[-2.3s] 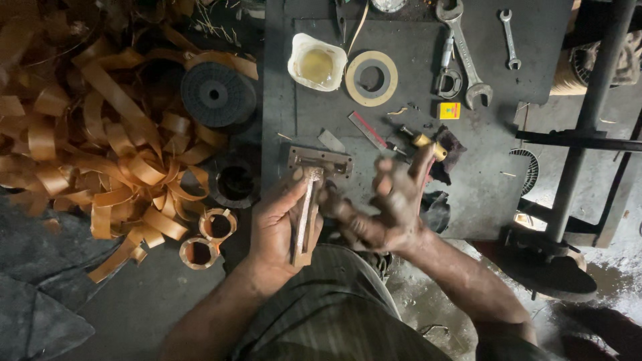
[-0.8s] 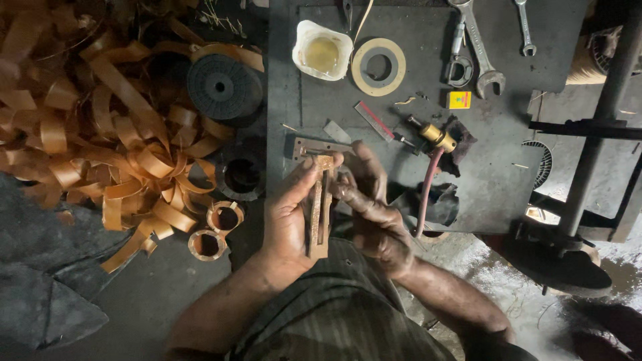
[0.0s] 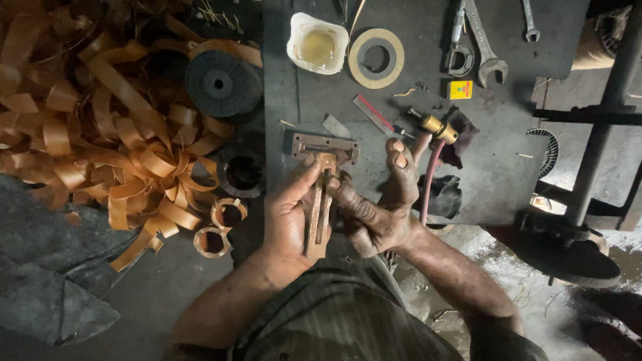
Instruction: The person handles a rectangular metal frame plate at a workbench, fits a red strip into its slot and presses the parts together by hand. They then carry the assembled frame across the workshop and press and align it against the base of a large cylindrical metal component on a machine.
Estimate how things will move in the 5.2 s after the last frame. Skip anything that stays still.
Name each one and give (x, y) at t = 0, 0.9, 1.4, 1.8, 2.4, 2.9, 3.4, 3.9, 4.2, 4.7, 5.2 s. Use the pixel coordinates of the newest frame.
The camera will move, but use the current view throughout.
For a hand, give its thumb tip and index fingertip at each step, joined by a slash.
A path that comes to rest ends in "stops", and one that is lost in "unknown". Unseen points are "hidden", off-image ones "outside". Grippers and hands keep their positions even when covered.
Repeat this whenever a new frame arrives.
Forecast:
brown slotted gasket: (321, 206) (320, 196) (317, 196) (319, 197) (319, 203) (319, 211) (320, 217) (323, 214) (325, 204) (296, 182) (318, 184)
left hand: (309, 163)/(334, 161) (311, 153)/(338, 149) (302, 155)/(323, 149) (305, 160)/(327, 152) (309, 167)/(333, 159) (309, 168)/(336, 161) (309, 174)/(330, 175) (304, 174)/(335, 165) (302, 180)/(328, 165) (276, 159)/(294, 143) (291, 160)/(297, 152)
right hand: (352, 220)/(330, 189) (341, 264)/(323, 238) (319, 252)/(313, 251) (327, 246)/(319, 244) (340, 249)/(324, 240) (326, 237)/(311, 229) (337, 213)/(317, 210) (348, 207)/(327, 180) (341, 197)/(326, 166) (337, 222)/(368, 181) (338, 197)/(338, 184)

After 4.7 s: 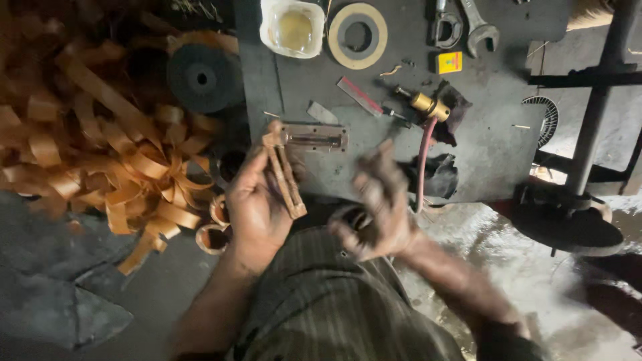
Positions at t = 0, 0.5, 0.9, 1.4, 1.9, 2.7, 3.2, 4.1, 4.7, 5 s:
brown slotted gasket: (284, 175) (310, 175) (316, 145) (315, 141) stops
left hand: (261, 154)/(279, 135) (280, 151)/(286, 143) (295, 129)/(293, 123) (294, 122)/(285, 111) (304, 122)/(289, 114) (306, 122)/(287, 116) (303, 121)/(292, 119) (332, 117)/(279, 70) (323, 117)/(279, 78) (319, 118)/(288, 83)
right hand: (329, 214)/(356, 169) (331, 186)/(329, 174) (336, 131)/(330, 130) (333, 125)/(331, 130) (344, 124)/(355, 118) (330, 116)/(356, 103) (336, 114)/(357, 100) (327, 111)/(354, 89) (325, 112)/(356, 84) (319, 130)/(338, 75)

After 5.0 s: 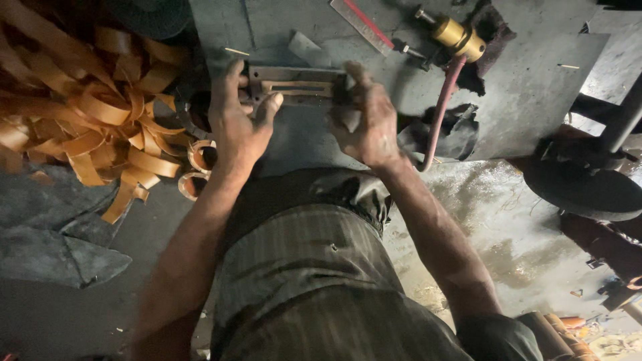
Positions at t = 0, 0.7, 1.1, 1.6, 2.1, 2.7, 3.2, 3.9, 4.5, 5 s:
brown slotted gasket: (298, 88) (304, 126) (314, 135) (319, 141) (308, 135) (289, 114) (284, 99) (285, 92) (279, 86) (279, 86)
rectangular metal frame plate with holes: (298, 87) (301, 121) (310, 131) (317, 137) (308, 131) (289, 109) (282, 96) (282, 88) stops
clear strip with red edge: (362, 24) (362, 24) (362, 24) (362, 24) (362, 24) (362, 24) (364, 16) (327, 105) (300, 126) (283, 136)
left hand: (300, 57)/outside (253, 106)/(249, 53) (320, 148)/(266, 92) (336, 159)/(282, 100) (328, 146)/(282, 86) (307, 97)/(264, 51) (301, 57)/(261, 15) (260, 75)/(241, 34) (296, 146)/(295, 111) (261, 163)/(266, 120)
right hand: (299, 81)/outside (318, 145)/(372, 92) (329, 175)/(380, 150) (336, 184)/(359, 165) (346, 161)/(388, 127) (370, 36)/outside outside (343, 134)/(405, 71) (328, 155)/(360, 150) (327, 171)/(329, 169)

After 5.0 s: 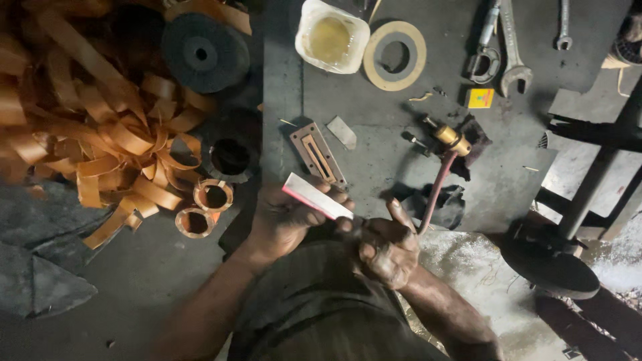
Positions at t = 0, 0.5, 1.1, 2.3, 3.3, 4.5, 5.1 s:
clear strip with red edge: (317, 198) (288, 208) hidden (318, 223) (324, 223) (320, 214) (319, 208)
left hand: (314, 220)/(322, 189) (279, 235)/(281, 229) outside/(224, 346) (309, 246)/(334, 214) (320, 251)/(343, 222) (330, 248)/(346, 226) (319, 245)/(343, 213)
right hand: (351, 231)/(362, 231) (358, 228)/(406, 180) (333, 86)/(336, 48) (369, 297)/(371, 240) (344, 319)/(343, 253) (345, 337)/(359, 273) (363, 339)/(364, 283)

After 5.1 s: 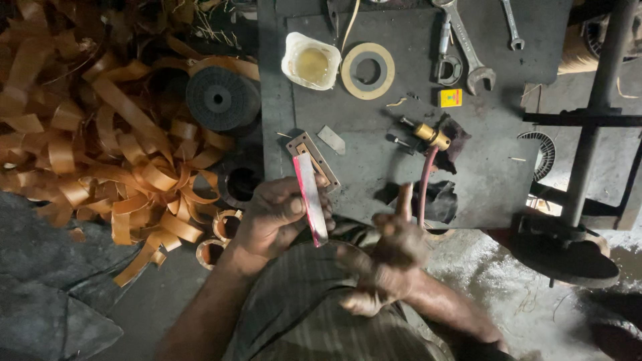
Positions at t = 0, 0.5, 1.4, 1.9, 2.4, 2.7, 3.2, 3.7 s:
clear strip with red edge: (310, 200) (322, 225) (327, 213) (325, 206) (323, 197) (321, 194) (315, 204) (322, 202)
left hand: (296, 207)/(319, 184) (309, 226)/(335, 209) (314, 213)/(339, 209) (311, 202)/(334, 191) (312, 198)/(335, 194) (311, 196)/(331, 182) (311, 204)/(314, 196) (300, 190)/(304, 185)
right hand: (339, 287)/(334, 232) (334, 257)/(337, 177) (342, 276)/(340, 203) (343, 287)/(339, 219) (345, 302)/(343, 240) (351, 285)/(368, 258) (340, 230)/(342, 227) (341, 229)/(354, 213)

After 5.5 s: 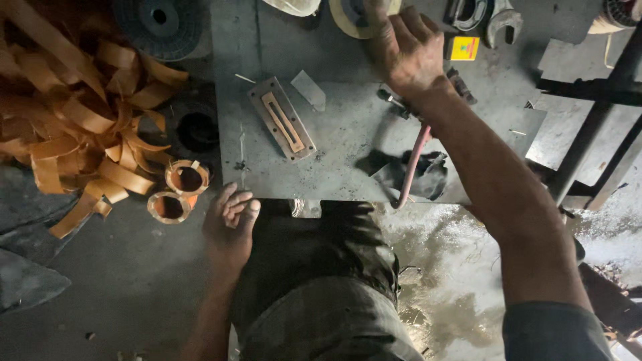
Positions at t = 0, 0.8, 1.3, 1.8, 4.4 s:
left hand: (259, 191)/(236, 167) (265, 107)/(220, 72) (291, 80)/(240, 53) (286, 86)/(248, 64) unknown

